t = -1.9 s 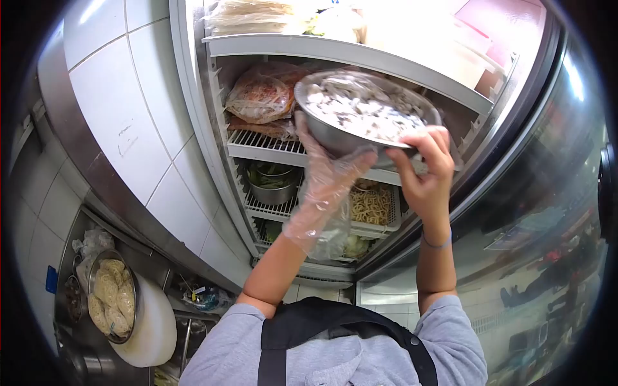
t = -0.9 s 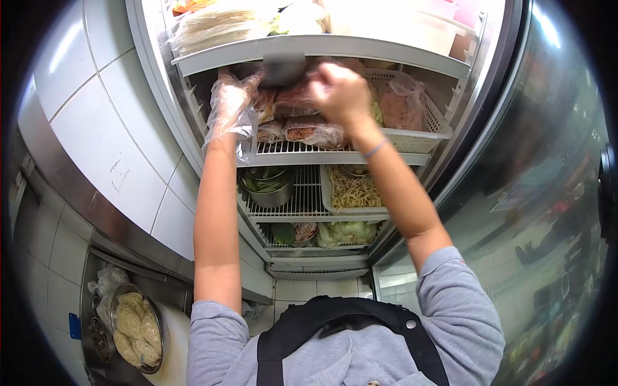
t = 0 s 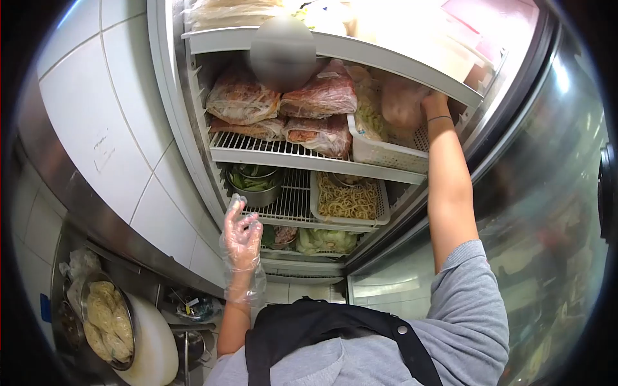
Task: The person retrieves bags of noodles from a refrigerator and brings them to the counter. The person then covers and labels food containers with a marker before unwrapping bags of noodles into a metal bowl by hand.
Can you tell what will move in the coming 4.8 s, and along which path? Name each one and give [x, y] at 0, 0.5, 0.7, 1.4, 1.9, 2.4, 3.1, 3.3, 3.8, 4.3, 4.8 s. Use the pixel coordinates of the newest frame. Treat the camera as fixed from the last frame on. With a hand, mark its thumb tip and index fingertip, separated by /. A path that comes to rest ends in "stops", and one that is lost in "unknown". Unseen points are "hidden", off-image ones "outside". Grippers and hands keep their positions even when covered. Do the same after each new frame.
bag of pink meat: [403, 102] [362, 71] hidden hidden hidden hidden hidden hidden hidden hidden hidden
bag of yellow noodles: hidden hidden hidden hidden hidden hidden hidden hidden [100, 312] [107, 304] [215, 262]
left hand: [260, 223]/[237, 201] [228, 303]/[207, 292] [220, 319]/[199, 313] [113, 311]/[97, 309] [100, 315]/[87, 310] [121, 339]/[108, 335] [117, 356]/[104, 357] [121, 359]/[111, 361] [102, 316]/[93, 323] [118, 320]/[83, 301] [128, 325]/[91, 306]
right hand: [426, 64]/[427, 65] [353, 45]/[364, 36] [353, 54]/[362, 44] [357, 81]/[356, 69] [402, 122]/[397, 105] [389, 122]/[387, 105] [341, 48]/[346, 37] [355, 57]/[358, 48] [271, 168]/[262, 138] [145, 314]/[110, 311] [223, 263]/[216, 250]

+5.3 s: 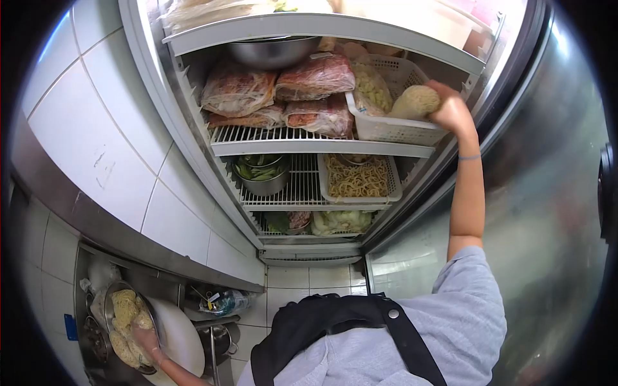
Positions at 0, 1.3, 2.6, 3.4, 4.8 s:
bag of yellow noodles: [414, 103] [418, 116] stops
bag of yellow noodles: [141, 319] [243, 231] [411, 97] hidden [409, 101]
bag of yellow noodles: hidden hidden hidden [109, 356] [396, 86]
left hand: [150, 324]/[132, 318] [229, 246]/[229, 235] [181, 315]/[170, 303] [117, 350]/[105, 353] [135, 350]/[114, 350]
right hand: [429, 107]/[429, 85] [410, 101]/[402, 73] [412, 93]/[412, 94] [369, 122]/[363, 82] [401, 82]/[392, 70]

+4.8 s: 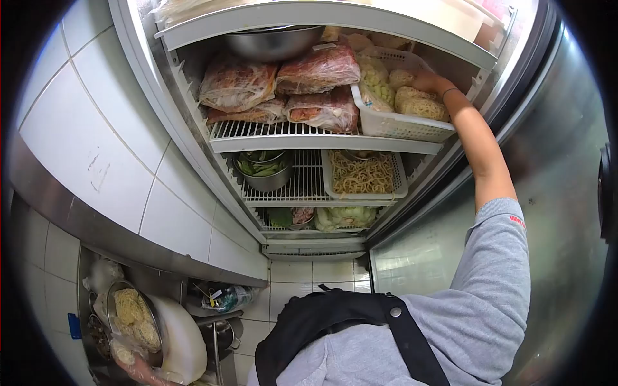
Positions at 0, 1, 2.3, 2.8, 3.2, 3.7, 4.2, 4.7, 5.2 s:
bag of yellow noodles: [123, 353] [364, 105] [411, 68] hidden hidden hidden hidden hidden hidden
bag of yellow noodles: hidden hidden [125, 306] [127, 334] [170, 341] [356, 104] [399, 59] [391, 58] [402, 60]
bag of yellow noodles: hidden hidden hidden hidden [113, 354] [123, 326] [101, 333] [147, 341] [291, 246]
left hand: [137, 350]/[117, 349] [263, 262]/[174, 240] [137, 302]/[113, 299] [140, 334]/[119, 331] [185, 344]/[151, 334] [129, 326]/[128, 327] [117, 335]/[104, 343] [159, 326]/[139, 335] [304, 249]/[262, 226]
right hand: [409, 75]/[399, 63] [385, 107]/[371, 82] [409, 63]/[404, 52] [253, 281]/[195, 260] [199, 317]/[172, 314] [364, 108]/[362, 79] [406, 46]/[407, 34] [391, 57]/[390, 48] [328, 228]/[293, 207]

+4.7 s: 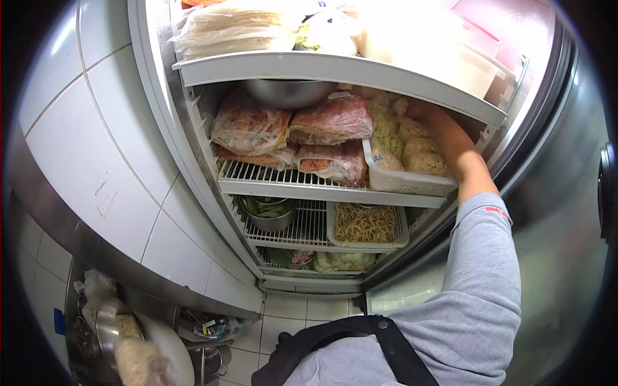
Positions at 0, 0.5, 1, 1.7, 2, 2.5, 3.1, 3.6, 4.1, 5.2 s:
bag of yellow noodles: [402, 107] [416, 121] [416, 121] [416, 121] [416, 121] [416, 121] [416, 121] hidden hidden hidden
bag of yellow noodles: [138, 360] [296, 302] [424, 141] [429, 130] [430, 131] [426, 136] [427, 149] stops
bag of yellow noodles: hidden hidden hidden [133, 352] [133, 352] [148, 354] [304, 332] [404, 117] hidden [430, 130]
bag of yellow noodles: [128, 327] [128, 327] [128, 327] [128, 327] [128, 327] [128, 327] [128, 327] [128, 327] [128, 327] [246, 317]
left hand: [152, 348]/[130, 352] [306, 300]/[267, 276] [163, 307]/[137, 311] [144, 352]/[121, 341] [134, 350]/[115, 338] [155, 368]/[118, 331] [302, 335]/[268, 251] [208, 316]/[154, 289] [105, 332]/[97, 337] [251, 343]/[211, 294]
right hand: [402, 107]/[402, 96] [332, 287]/[301, 268] [434, 148]/[433, 118] [437, 133]/[428, 118] [440, 139]/[432, 120] [435, 144]/[428, 118] [323, 330]/[298, 323] [413, 112]/[402, 101] [408, 117]/[396, 109] [255, 339]/[230, 340]

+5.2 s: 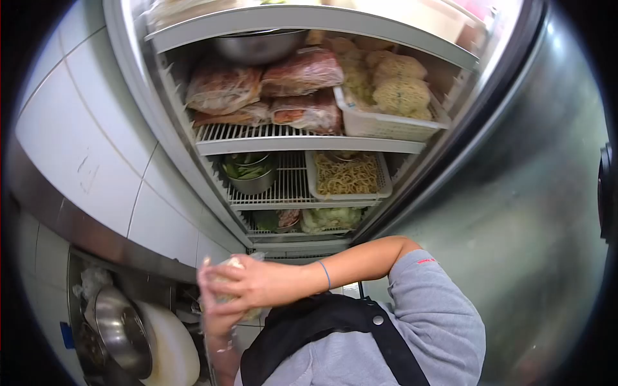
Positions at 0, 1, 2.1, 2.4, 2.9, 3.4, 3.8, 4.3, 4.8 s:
bag of yellow noodles: [402, 96] [402, 96] hidden hidden [407, 72] [416, 101] [419, 89] hidden hidden
bag of yellow noodles: [238, 285] [383, 54] hidden hidden hidden hidden hidden hidden hidden
left hand: [241, 304]/[197, 260] [395, 121]/[382, 80] [391, 96]/[387, 92] [389, 88]/[383, 88] [399, 87]/[402, 79] [423, 79]/[408, 64] [425, 82]/[422, 67] [263, 270]/[258, 251] [142, 358]/[156, 354]
right hand: [245, 298]/[220, 302] [372, 50]/[383, 30] [323, 23]/[324, 7] [325, 28]/[324, 13] [417, 89]/[422, 61] [423, 113]/[429, 97] [400, 103]/[416, 84] [382, 193]/[392, 180] [391, 320]/[394, 315]

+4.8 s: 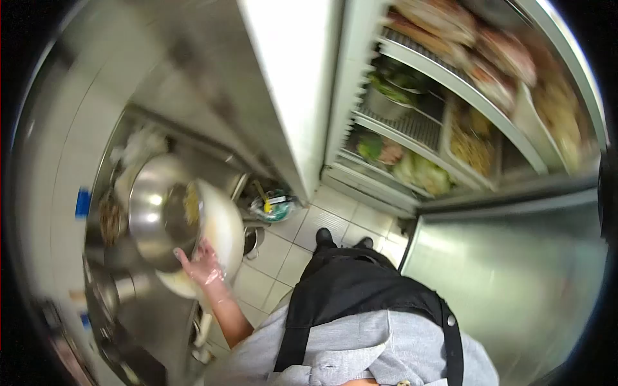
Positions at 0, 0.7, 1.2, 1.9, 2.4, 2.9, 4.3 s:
large steel mixing bowl: [166, 212] [167, 242] [192, 309] [164, 347] [178, 337] [324, 367] [529, 339]
glass refrigerator door: [507, 275] [522, 286] [471, 258] [443, 245] [481, 150] [481, 150] hidden
left hand: [177, 250]/[194, 246] [189, 282]/[201, 266] [207, 336]/[218, 329] [179, 362]/[182, 357] [185, 350]/[188, 350] [282, 375]/[288, 370] [517, 337]/[516, 336]
right hand: [423, 298]/[426, 295] [437, 340]/[442, 334] [399, 333]/[415, 331] unknown

